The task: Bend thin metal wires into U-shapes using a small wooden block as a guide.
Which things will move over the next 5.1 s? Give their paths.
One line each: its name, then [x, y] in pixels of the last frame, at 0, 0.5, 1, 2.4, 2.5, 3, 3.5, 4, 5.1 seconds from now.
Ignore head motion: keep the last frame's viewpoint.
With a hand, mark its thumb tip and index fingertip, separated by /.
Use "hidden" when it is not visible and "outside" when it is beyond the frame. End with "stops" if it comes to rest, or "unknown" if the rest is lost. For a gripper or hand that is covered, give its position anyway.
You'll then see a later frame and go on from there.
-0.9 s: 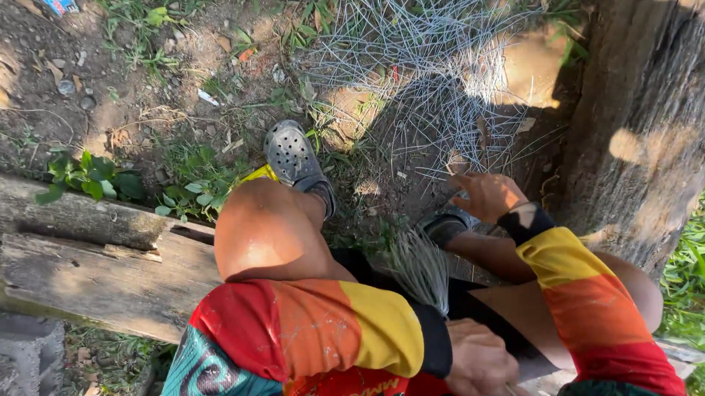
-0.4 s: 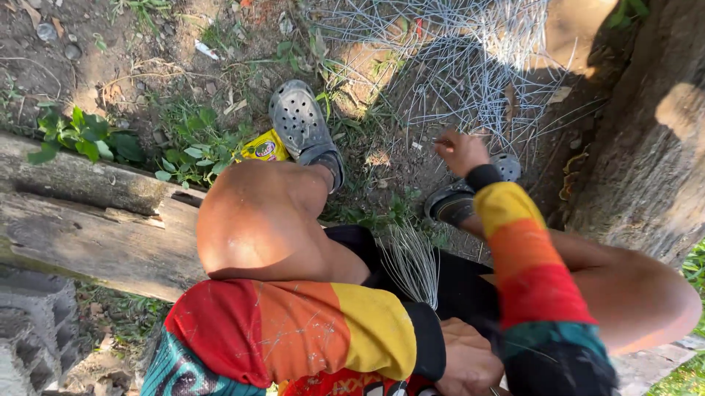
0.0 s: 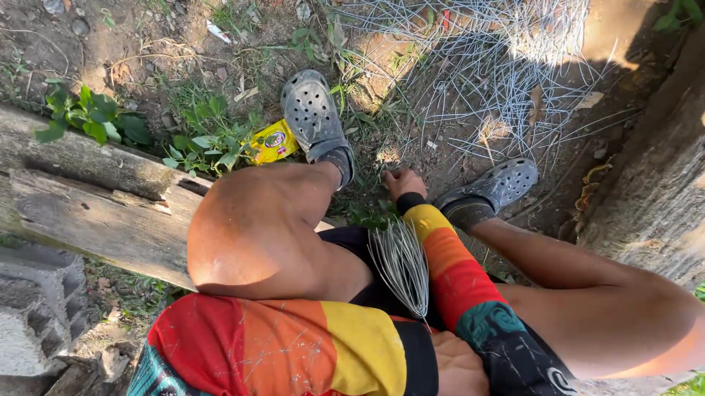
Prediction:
bundle of bent wires: [403, 270] [442, 252] [594, 245] [651, 229] [645, 224] [635, 195] [658, 205] [615, 226] [640, 197]
single thin metal wire: hidden [490, 151] [614, 217] [701, 250] [694, 247] [658, 243] [658, 263] [652, 250] [665, 202]
left hand: outside [575, 328]/[534, 330] [641, 186]/[647, 212] outside/[645, 285] outside/[642, 277] outside/[653, 241] outside/[671, 252] [678, 272]/[627, 284] outside
right hand: [382, 175]/[392, 183] [493, 167]/[505, 175] [612, 228]/[599, 229] outside [702, 250]/outside outside outside outside [607, 248]/[594, 246]

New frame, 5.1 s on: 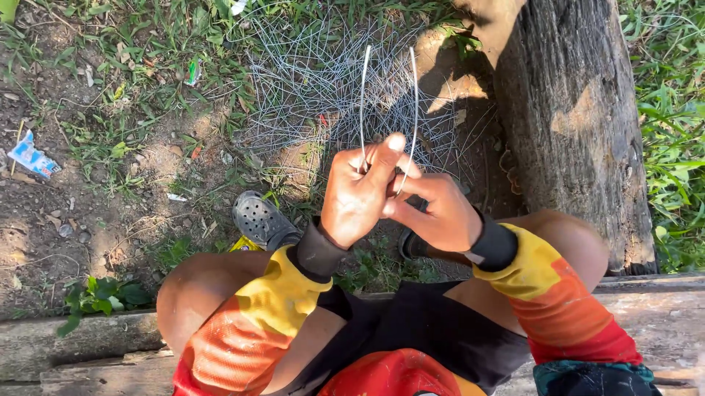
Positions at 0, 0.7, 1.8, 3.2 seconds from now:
bundle of bent wires: [362, 169] [302, 139] [251, 142] [370, 209]
single thin metal wire: [388, 165] [411, 165] [384, 221] [379, 212]
left hand: [399, 138]/[417, 172] [329, 101]/[359, 117] [267, 95]/[311, 92] [370, 144]/[408, 162]
right hand: [387, 206]/[386, 208] [424, 189]/[420, 206] [398, 251]/[392, 257] [380, 219]/[376, 209]

